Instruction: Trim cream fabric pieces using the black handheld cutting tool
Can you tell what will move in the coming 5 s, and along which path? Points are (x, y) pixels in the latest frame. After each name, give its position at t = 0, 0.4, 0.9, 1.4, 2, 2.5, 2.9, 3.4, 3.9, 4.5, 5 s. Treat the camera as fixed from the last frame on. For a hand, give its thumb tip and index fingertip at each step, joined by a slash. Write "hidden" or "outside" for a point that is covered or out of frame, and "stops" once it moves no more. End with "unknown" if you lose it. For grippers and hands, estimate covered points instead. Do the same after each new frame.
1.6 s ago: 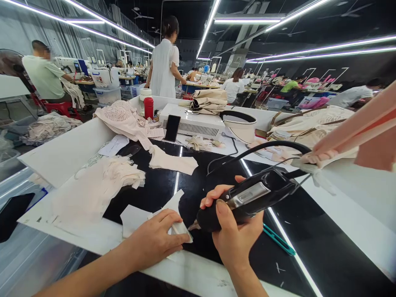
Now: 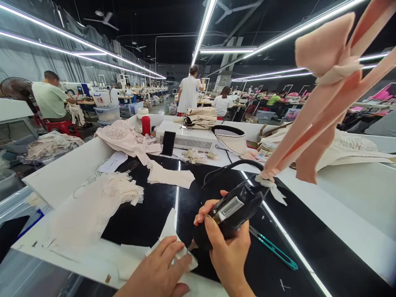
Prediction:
black handheld cutting tool: (228, 214) (230, 213) (231, 214) (222, 207) (217, 204) (219, 204) (220, 203) (218, 199) (211, 193) (209, 189) (207, 185)
cream fabric piece: (162, 252) (167, 254) (167, 252) (169, 250) (169, 253) (163, 261) stops
left hand: (189, 282)/(190, 256) (172, 257)/(177, 243) (175, 272)/(184, 249) (176, 269)/(184, 248) (181, 280)/(186, 249) (171, 236)/(177, 235) (166, 244)/(174, 239) stops
right hand: (205, 209)/(219, 196) (204, 210)/(222, 193) (206, 211)/(223, 194) (200, 203)/(217, 189) (195, 201)/(210, 190) (196, 203)/(209, 196) (195, 203)/(208, 198) (193, 199)/(207, 192) (189, 194)/(200, 192) (186, 191)/(196, 188) (185, 187)/(194, 185)

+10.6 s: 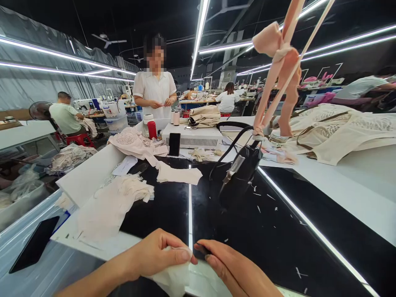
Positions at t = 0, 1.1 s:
teal thread snips: (202, 250) (194, 263)
left hand: (194, 255)/(196, 266) (189, 266)/(194, 282)
right hand: (205, 250)/(193, 245) (196, 259)/(197, 281)

